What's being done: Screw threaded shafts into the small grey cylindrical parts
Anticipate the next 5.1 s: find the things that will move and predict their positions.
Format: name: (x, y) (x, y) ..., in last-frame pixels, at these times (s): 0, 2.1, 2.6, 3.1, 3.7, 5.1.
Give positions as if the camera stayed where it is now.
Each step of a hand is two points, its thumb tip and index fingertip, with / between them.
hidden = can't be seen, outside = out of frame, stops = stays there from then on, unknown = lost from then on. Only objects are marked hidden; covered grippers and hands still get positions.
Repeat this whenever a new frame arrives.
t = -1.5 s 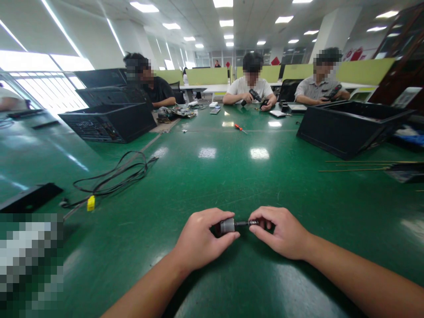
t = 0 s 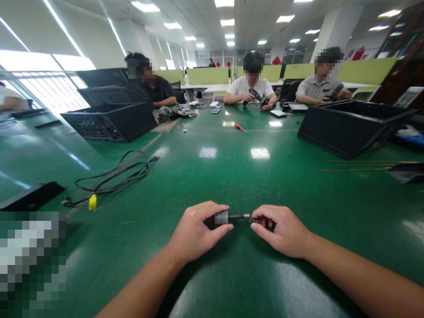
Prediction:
grey cylindrical part with shaft: (222, 218) (90, 259) hidden hidden (232, 227) (237, 229)
dark metal coil spring: (259, 221) hidden hidden hidden (245, 224) (253, 228)
right hand: (254, 226)/(251, 225) (266, 240)/(249, 226) (260, 250)/(246, 232) (253, 251)/(242, 226) (250, 244)/(245, 222) (250, 236)/(246, 230)

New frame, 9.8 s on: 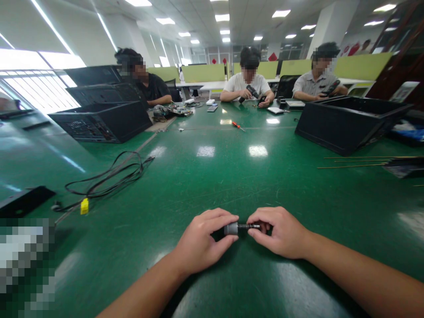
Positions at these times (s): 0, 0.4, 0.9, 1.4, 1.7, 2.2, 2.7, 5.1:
grey cylindrical part with shaft: (232, 229) (230, 228) (227, 226) (228, 226) (226, 225) (224, 224) (223, 222) hidden
dark metal coil spring: (252, 226) (253, 225) (255, 224) (258, 223) (259, 223) (260, 222) (261, 221) hidden
right hand: (251, 233)/(248, 229) (252, 232)/(249, 230) (252, 231)/(250, 230) (253, 229)/(253, 230) (254, 230)/(254, 231) (255, 228)/(254, 229) (256, 227)/(256, 227) (249, 245)/(239, 234)

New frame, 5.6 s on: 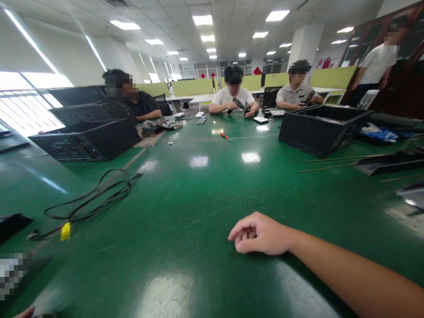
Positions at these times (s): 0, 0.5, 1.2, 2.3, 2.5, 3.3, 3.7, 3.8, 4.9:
grey cylindrical part with shaft: hidden (149, 241) (223, 231) stops
dark metal coil spring: hidden (146, 231) (239, 228) (244, 230) stops
right hand: (236, 254)/(228, 244) (236, 249)/(226, 219) (236, 244)/(232, 231) (236, 237)/(236, 238) (237, 237)/(237, 238) (238, 235)/(235, 232) stops

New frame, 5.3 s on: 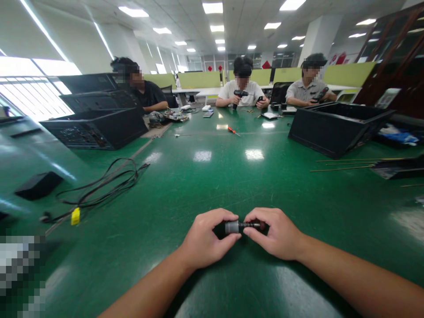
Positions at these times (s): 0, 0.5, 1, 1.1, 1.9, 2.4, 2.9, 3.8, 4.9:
grey cylindrical part with shaft: (232, 227) (231, 228) (229, 227) (230, 226) (227, 225) (227, 224) (226, 223) (223, 222) (196, 195)
dark metal coil spring: (252, 224) (252, 225) (251, 224) (252, 223) (253, 221) (253, 220) (255, 220) (255, 219) (258, 213)
left hand: (237, 235)/(239, 222) (237, 235)/(238, 222) (237, 234)/(237, 221) (237, 234)/(237, 221) (235, 232)/(235, 219) (234, 232)/(235, 218) (233, 231)/(233, 217) (231, 229)/(231, 216) (207, 197)/(204, 188)
right hand: (247, 232)/(246, 229) (248, 231)/(246, 228) (248, 231)/(246, 228) (247, 230)/(246, 228) (248, 228)/(246, 226) (249, 228)/(247, 226) (249, 226)/(248, 224) (250, 224)/(248, 222) (252, 218)/(251, 218)

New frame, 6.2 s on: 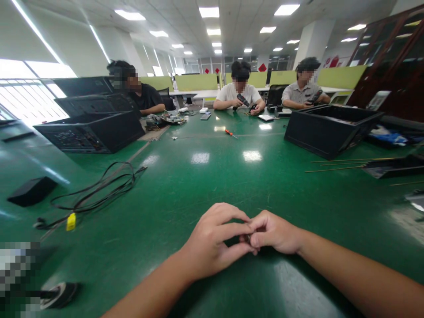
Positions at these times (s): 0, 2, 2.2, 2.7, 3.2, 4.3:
grey cylindrical part with shaft: (56, 294) (175, 241) (228, 224) (228, 228) stops
dark metal coil spring: (247, 238) (177, 234) (235, 223) (241, 227) (245, 230) (246, 230)
left hand: (260, 245)/(262, 236) (194, 247)/(194, 223) (226, 234)/(232, 223) (230, 236)/(233, 225) (232, 236)/(235, 230) (236, 239)/(236, 228)
right hand: (250, 247)/(246, 251) (241, 240)/(237, 216) (243, 244)/(236, 217) (242, 242)/(236, 229) (239, 236)/(237, 235) (242, 236)/(240, 236)

